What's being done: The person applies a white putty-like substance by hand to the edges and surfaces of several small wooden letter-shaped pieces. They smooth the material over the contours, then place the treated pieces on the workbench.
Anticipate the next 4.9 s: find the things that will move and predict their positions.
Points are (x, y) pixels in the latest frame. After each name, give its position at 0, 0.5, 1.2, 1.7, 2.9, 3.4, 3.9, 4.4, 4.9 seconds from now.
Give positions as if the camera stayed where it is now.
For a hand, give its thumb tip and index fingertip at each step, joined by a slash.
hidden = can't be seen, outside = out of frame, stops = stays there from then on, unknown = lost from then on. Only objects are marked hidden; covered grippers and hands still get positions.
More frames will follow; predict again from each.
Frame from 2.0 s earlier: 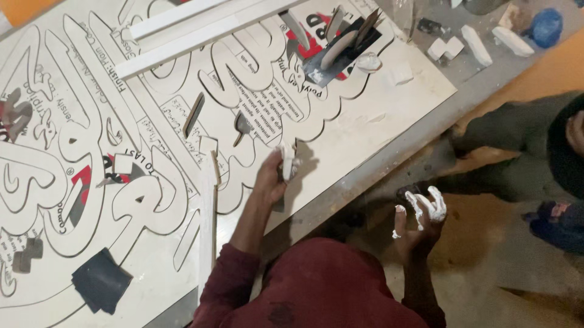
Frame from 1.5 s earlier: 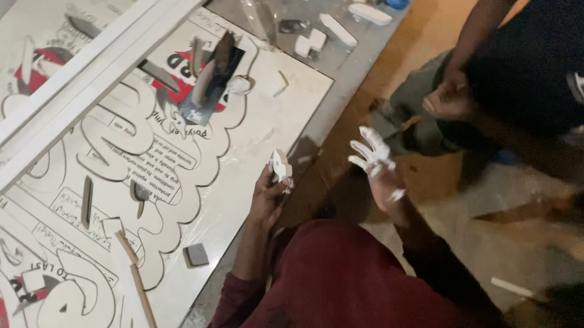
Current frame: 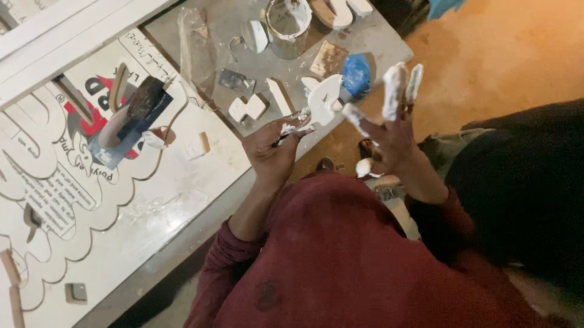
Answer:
white wooden letter piece with a small hole: (323, 99) (326, 104) (321, 120) (322, 122) (322, 142) (314, 119) (281, 125) (254, 147) (265, 116)
left hand: (300, 130)/(300, 119) (308, 132)/(304, 125) (299, 147)/(295, 145) (291, 154)/(295, 149) (306, 153)/(276, 146) (302, 146)/(292, 121) (278, 148)/(279, 140) (251, 170)/(253, 161) (260, 146)/(261, 131)
right hand: (358, 160)/(343, 105) (366, 145)/(342, 111) (350, 101)/(354, 73) (348, 110)/(350, 99) (345, 152)/(344, 117) (340, 110)/(336, 83) (326, 141)/(321, 112) (299, 148)/(292, 131) (305, 99)/(294, 86)

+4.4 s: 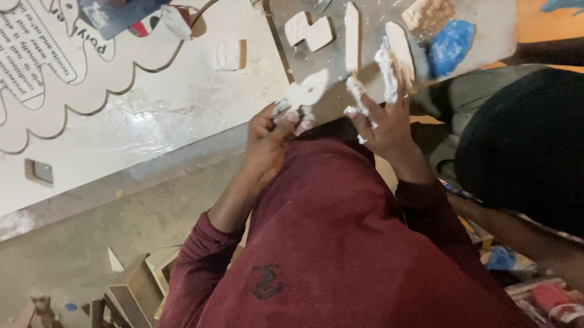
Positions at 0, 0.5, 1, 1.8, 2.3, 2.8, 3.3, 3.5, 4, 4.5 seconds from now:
white wooden letter piece with a small hole: (308, 90) (356, 68) (359, 56) (238, 67) (204, 89) (272, 49) (303, 67) (302, 68) (307, 75) (302, 79)
left hand: (294, 115)/(299, 105) (335, 103)/(341, 84) (336, 102)/(343, 80) (240, 106)/(239, 95) (213, 119)/(209, 109) (263, 89)/(262, 72) (286, 95)/(292, 81) (289, 95)/(293, 84) (299, 102)/(305, 99) (289, 104)/(295, 96)
right hand: (353, 110)/(355, 86) (414, 67)/(412, 44) (402, 43)/(404, 10) outside unknown

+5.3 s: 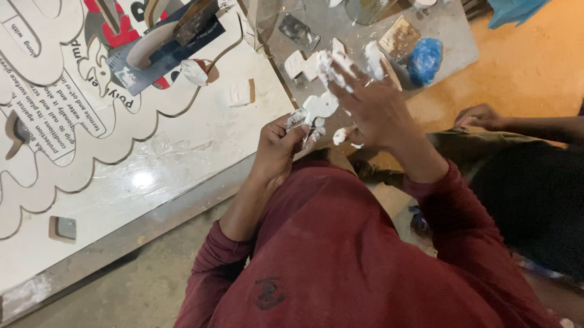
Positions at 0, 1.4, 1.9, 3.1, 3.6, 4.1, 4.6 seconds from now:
white wooden letter piece with a small hole: (321, 104) (323, 57) (328, 49) (344, 58) (344, 58) (342, 57) (335, 53)
left hand: (306, 127)/(312, 121) (314, 87)/(315, 79) (326, 79)/(326, 69) (341, 90)/(339, 82) (339, 87)/(336, 77) (348, 91)/(334, 71) (341, 83)/(330, 69)
right hand: (333, 136)/(320, 83) (354, 113)/(350, 70) (432, 62)/(397, 25) (361, 74)/(344, 69) (363, 72)/(345, 66) (369, 86)/(342, 71) (388, 102)/(350, 65)

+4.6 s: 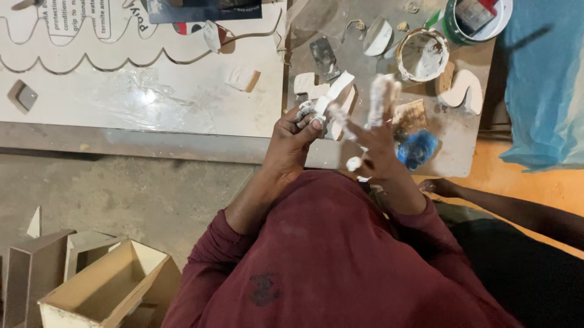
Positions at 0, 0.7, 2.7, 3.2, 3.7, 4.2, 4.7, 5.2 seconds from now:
white wooden letter piece with a small hole: (331, 95) (281, 85) (222, 143) (226, 147) (269, 123) (293, 126) (260, 128) (252, 131)
left hand: (321, 123)/(322, 105) (281, 116)/(285, 96) (228, 166)/(221, 156) (232, 172)/(225, 162) (266, 147)/(260, 146) (276, 146)/(280, 135) (241, 147)/(245, 135) (229, 150)/(231, 144)
right hand: (350, 164)/(338, 113) (277, 163)/(282, 120) unknown

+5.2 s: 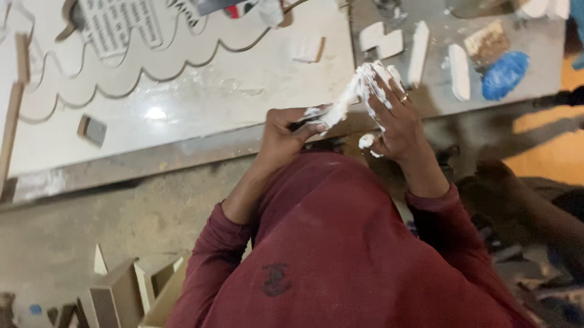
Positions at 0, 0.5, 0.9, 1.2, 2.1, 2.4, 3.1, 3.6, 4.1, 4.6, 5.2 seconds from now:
white wooden letter piece with a small hole: (345, 98) (338, 94) (342, 92) (339, 97) (342, 103) (340, 94) (333, 100) (355, 96) (353, 103) (350, 96) (347, 94)
left hand: (323, 126)/(325, 119) (317, 117)/(318, 102) (321, 118)/(321, 102) (319, 122)/(321, 114) (324, 123)/(330, 116) (320, 122)/(326, 105) (317, 131)/(326, 109) (333, 126)/(336, 112) (328, 131)/(331, 116) (332, 121)/(334, 104) (335, 116)/(316, 99)
right hand: (364, 133)/(367, 91) (352, 169)/(343, 117) (356, 167)/(348, 115) (353, 164)/(346, 109) (365, 158)/(359, 105) (378, 153)/(383, 101) (376, 163)/(381, 107) (425, 161)/(435, 108) (388, 138)/(379, 86) (371, 165)/(363, 110) (364, 169)/(358, 121)

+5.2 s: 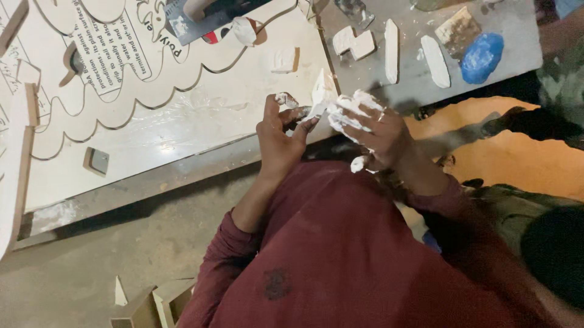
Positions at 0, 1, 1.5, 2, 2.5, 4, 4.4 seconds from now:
white wooden letter piece with a small hole: (320, 95) (328, 107) (340, 105) (328, 107) (326, 111) (314, 81) (323, 100)
left hand: (313, 117)/(292, 103) (310, 133)/(300, 112) (325, 126)/(334, 123) (320, 123)/(326, 120) (321, 123)/(325, 122) (307, 109)/(314, 91) (315, 123)/(323, 103)
right hand: (346, 164)/(336, 119) (380, 129)/(375, 95) (374, 126)/(368, 98) (338, 149)/(346, 97) (338, 162)/(339, 108) (371, 166)/(355, 120) (336, 171)/(341, 120)

